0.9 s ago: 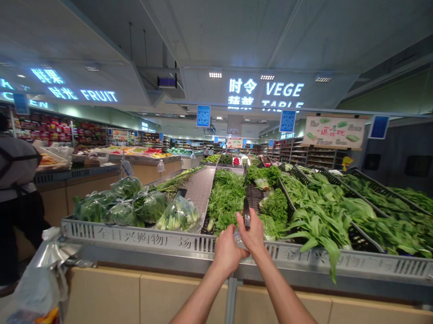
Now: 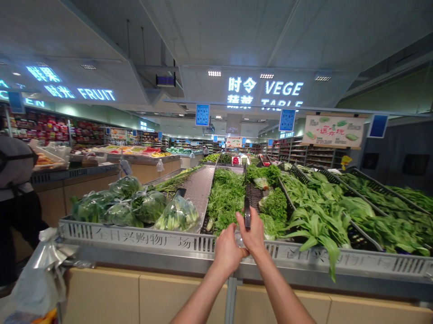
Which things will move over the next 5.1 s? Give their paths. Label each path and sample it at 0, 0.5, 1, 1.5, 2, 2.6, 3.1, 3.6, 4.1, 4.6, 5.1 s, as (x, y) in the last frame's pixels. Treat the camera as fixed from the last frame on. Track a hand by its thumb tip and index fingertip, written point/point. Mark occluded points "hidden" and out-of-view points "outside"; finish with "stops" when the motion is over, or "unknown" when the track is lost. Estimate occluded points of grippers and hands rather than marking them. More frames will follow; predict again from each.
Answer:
clear spray bottle with black nozzle: (244, 233) (243, 235) (268, 241) (317, 262) (305, 238) (325, 225) (374, 231) (384, 245) (382, 256) (385, 251) (393, 247)
left hand: (245, 251)/(237, 226) (245, 254)/(237, 231) (270, 259)/(262, 234) (324, 286)/(307, 255) (311, 253)/(297, 230) (330, 240)/(312, 219) (383, 247)/(352, 224) (393, 263)/(360, 236) (385, 273)/(356, 245) (394, 271)/(365, 243) (407, 266)/(370, 238)
right hand: (239, 214)/(243, 209) (239, 214)/(241, 214) (265, 221)/(267, 215) (312, 237)/(311, 240) (300, 219)/(300, 215) (323, 207)/(320, 207) (372, 211)/(365, 212) (381, 223)/(374, 221) (378, 232)/(370, 231) (380, 229)/(371, 227) (389, 223)/(378, 224)

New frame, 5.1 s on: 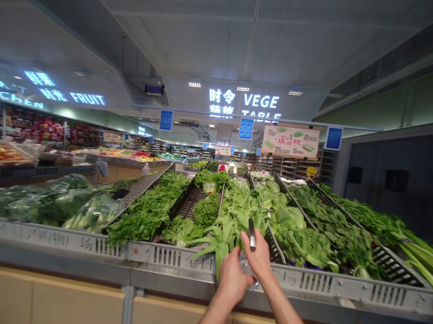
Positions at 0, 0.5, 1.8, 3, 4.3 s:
clear spray bottle with black nozzle: (248, 259) (256, 263) (267, 280) (265, 294) (273, 270)
left hand: (254, 281)/(242, 249) (263, 290)/(247, 253) (271, 306)/(258, 267) (270, 318)/(257, 278) (281, 296)/(266, 265)
right hand: (245, 232)/(247, 234) (249, 236)/(253, 234) (262, 251)/(263, 248) (262, 264)/(260, 259) (269, 242)/(269, 246)

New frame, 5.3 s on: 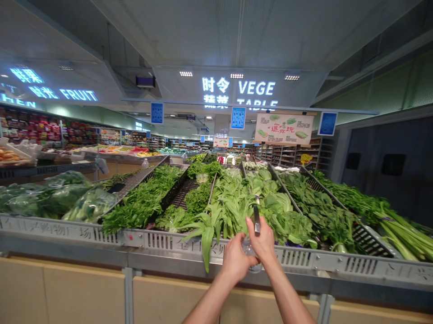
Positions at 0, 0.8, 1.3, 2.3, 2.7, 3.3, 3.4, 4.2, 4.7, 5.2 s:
clear spray bottle with black nozzle: (252, 243) (292, 247) (308, 244) (316, 248) (316, 272) (356, 300) (369, 306) (371, 282) (358, 262) (356, 259)
left hand: (258, 262)/(247, 237) (299, 268)/(282, 237) (319, 267)/(296, 236) (328, 273)/(304, 241) (332, 306)/(307, 265) outside/(339, 287) outside/(350, 292) (393, 315)/(354, 269) (376, 288)/(341, 251) (371, 282)/(339, 248)
right hand: (249, 219)/(252, 222) (288, 220)/(287, 222) (304, 217)/(302, 222) (311, 220)/(310, 226) (311, 243)/(308, 243) (343, 265)/(337, 261) (356, 269)/(347, 264) (363, 251)/(352, 245) (350, 232)/(343, 234) (350, 230)/(340, 226)

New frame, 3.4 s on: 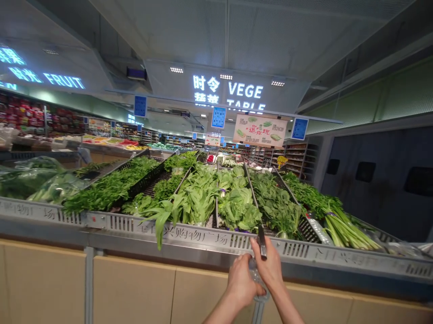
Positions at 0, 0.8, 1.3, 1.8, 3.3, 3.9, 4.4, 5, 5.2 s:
clear spray bottle with black nozzle: (258, 267) (263, 250) (261, 237) (260, 234) (263, 258) (262, 257) (265, 270) (269, 281) (270, 282)
left hand: (265, 296)/(253, 260) (271, 273)/(259, 243) (266, 255)/(255, 230) (265, 251)/(255, 227) (267, 279)/(259, 251) (269, 282)/(258, 252) (267, 297)/(259, 265) (275, 312)/(263, 276) (276, 313)/(264, 278)
right hand: (254, 240)/(255, 239) (261, 226)/(261, 224) (257, 213)/(258, 216) (257, 212)/(258, 210) (260, 234)/(260, 230) (259, 233)/(259, 233) (263, 246)/(263, 247) (265, 254)/(265, 256) (267, 254)/(267, 258)

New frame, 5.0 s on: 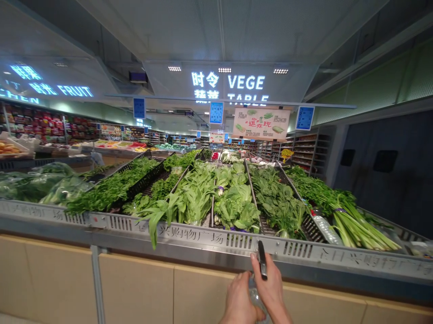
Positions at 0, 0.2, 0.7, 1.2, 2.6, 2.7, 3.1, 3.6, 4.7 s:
clear spray bottle with black nozzle: (257, 287) (258, 288) (253, 283) (252, 282) (229, 272) (224, 270) (196, 253) (179, 246) (170, 233)
left hand: (261, 323)/(253, 280) outside/(253, 283) (258, 314)/(249, 275) (257, 313)/(248, 274) (233, 303)/(227, 266) (229, 300)/(223, 263) (196, 276)/(195, 245) (178, 264)/(181, 239) (168, 250)/(171, 228)
right hand: (254, 258)/(255, 259) (255, 258)/(257, 262) (250, 254)/(252, 251) (249, 252)/(251, 249) (226, 245)/(228, 245) (222, 243)/(225, 241) (193, 230)/(199, 226) (179, 223)/(184, 224) (168, 215)/(175, 215)

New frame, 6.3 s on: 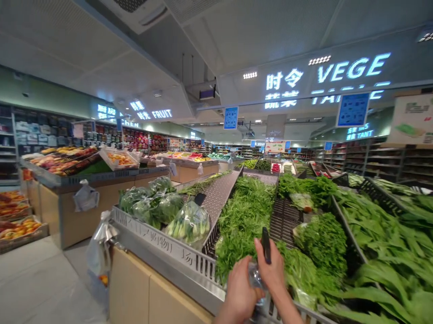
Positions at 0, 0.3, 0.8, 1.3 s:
clear spray bottle with black nozzle: (259, 272) (249, 237) (230, 227) (208, 221)
left hand: (260, 297)/(252, 259) (248, 253)/(245, 230) (227, 244)/(231, 224) (202, 237)/(210, 217)
right hand: (256, 244)/(259, 247) (248, 216)/(251, 218) (229, 208)/(236, 213) (208, 203)/(217, 209)

